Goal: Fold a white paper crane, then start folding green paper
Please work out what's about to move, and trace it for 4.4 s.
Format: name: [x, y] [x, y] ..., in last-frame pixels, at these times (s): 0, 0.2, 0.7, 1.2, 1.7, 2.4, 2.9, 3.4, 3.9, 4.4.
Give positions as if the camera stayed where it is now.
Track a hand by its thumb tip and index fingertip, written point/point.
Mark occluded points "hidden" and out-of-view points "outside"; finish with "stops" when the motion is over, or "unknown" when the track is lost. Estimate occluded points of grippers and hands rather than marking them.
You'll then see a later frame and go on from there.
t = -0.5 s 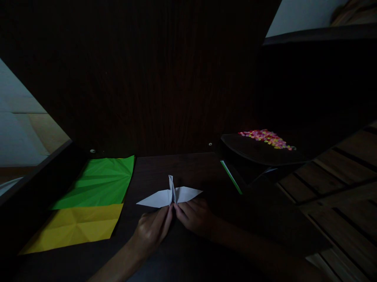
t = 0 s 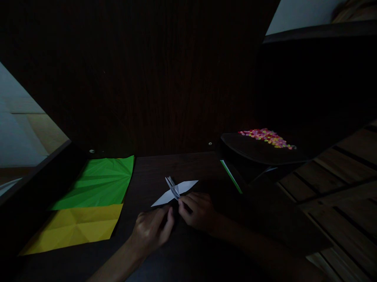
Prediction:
left hand: [169, 211]/[171, 211] [163, 207]/[162, 214] [174, 209]/[174, 196] [176, 206]/[176, 201] [174, 205]/[176, 200] [171, 205]/[172, 210] [172, 209]/[175, 212] [171, 207]/[172, 213] [170, 208]/[168, 213] [166, 202]/[168, 193]
right hand: [182, 201]/[180, 206] [190, 195]/[189, 199] [186, 205]/[180, 194] [181, 205]/[177, 199] [180, 203]/[176, 202] [177, 204]/[179, 207] [180, 203]/[182, 209] [180, 205]/[183, 211] [182, 199]/[184, 205] [184, 195]/[183, 197]

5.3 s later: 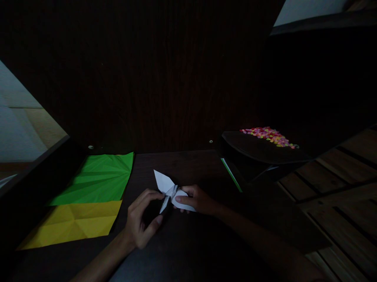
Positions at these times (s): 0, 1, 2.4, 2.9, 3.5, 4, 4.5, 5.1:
white paper crane: [172, 193] [171, 199] [172, 188] [173, 184] [171, 188] stops
left hand: [161, 210]/[164, 199] [165, 192]/[161, 200] [160, 187]/[155, 183] [170, 212]/[163, 199] [165, 202]/[166, 200] [165, 202]/[166, 200] [166, 203]/[168, 199] [164, 202]/[169, 199]
right hand: [174, 199]/[175, 203] [174, 201]/[176, 209] [181, 188]/[182, 187] [182, 185]/[183, 186] [180, 188]/[181, 190] stops

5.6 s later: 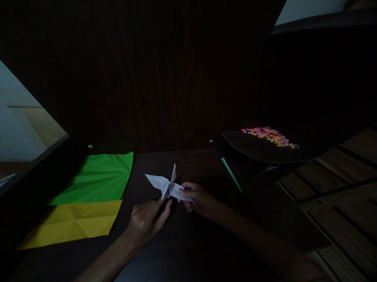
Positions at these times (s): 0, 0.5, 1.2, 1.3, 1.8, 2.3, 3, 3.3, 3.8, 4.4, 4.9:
left hand: [168, 204]/[168, 199] [166, 204]/[168, 199] [163, 205]/[170, 197] [164, 204]/[168, 201] [157, 185]/[157, 198] [161, 191]/[155, 209] [165, 206]/[160, 212] [172, 210]/[167, 202] [166, 211]/[172, 206] [168, 211]/[172, 203] [160, 212]/[164, 213]
right hand: [178, 191]/[178, 192] [177, 191]/[178, 193] [178, 192]/[179, 193] [178, 190]/[180, 192] [181, 189]/[182, 190] [183, 190]/[181, 189] [185, 184]/[183, 185] [182, 187]/[182, 189] [184, 187]/[182, 188] stops

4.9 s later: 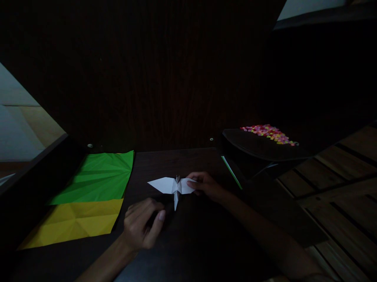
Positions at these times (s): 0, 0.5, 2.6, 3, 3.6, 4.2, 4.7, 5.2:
white paper crane: [177, 186] [178, 189] hidden [205, 151] stops
green paper sheet: [98, 178] [98, 178] [98, 178] [98, 178] [98, 178] [98, 178] [98, 178] [121, 179]
left hand: [162, 210]/[166, 211] [161, 185]/[163, 181] unknown

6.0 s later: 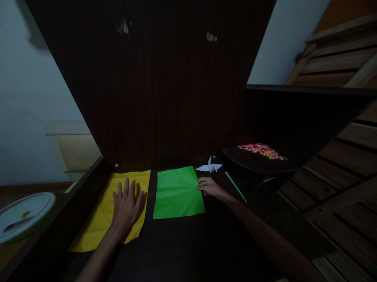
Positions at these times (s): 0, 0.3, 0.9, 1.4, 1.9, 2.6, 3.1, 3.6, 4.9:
green paper sheet: [178, 192] [185, 197] [184, 197] [185, 202] [184, 204] [186, 212] [186, 211] stops
left hand: [140, 193]/[135, 182] [172, 204]/[171, 190] [184, 217]/[190, 204] [182, 216]/[189, 206] [184, 217]/[188, 214] [189, 219]/[184, 198] [190, 227]/[184, 200] [190, 222]/[186, 198] [186, 223]/[185, 200]
right hand: [194, 188]/[199, 187] [200, 194]/[201, 188] [200, 196]/[199, 187] [200, 200]/[195, 193] [202, 201]/[192, 196] [201, 207]/[192, 203] [203, 218]/[190, 203] [185, 211]/[181, 194] [194, 215]/[194, 192]

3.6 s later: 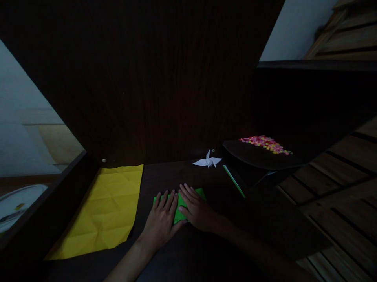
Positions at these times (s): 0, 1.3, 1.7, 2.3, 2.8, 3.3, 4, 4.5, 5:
right hand: [179, 210]/[176, 191] [190, 213]/[190, 189] [194, 212]/[200, 186] [201, 203]/[201, 188] [196, 205]/[195, 190] [184, 208]/[182, 191] [176, 215]/[173, 192] [180, 212]/[180, 188] [181, 212]/[182, 188]

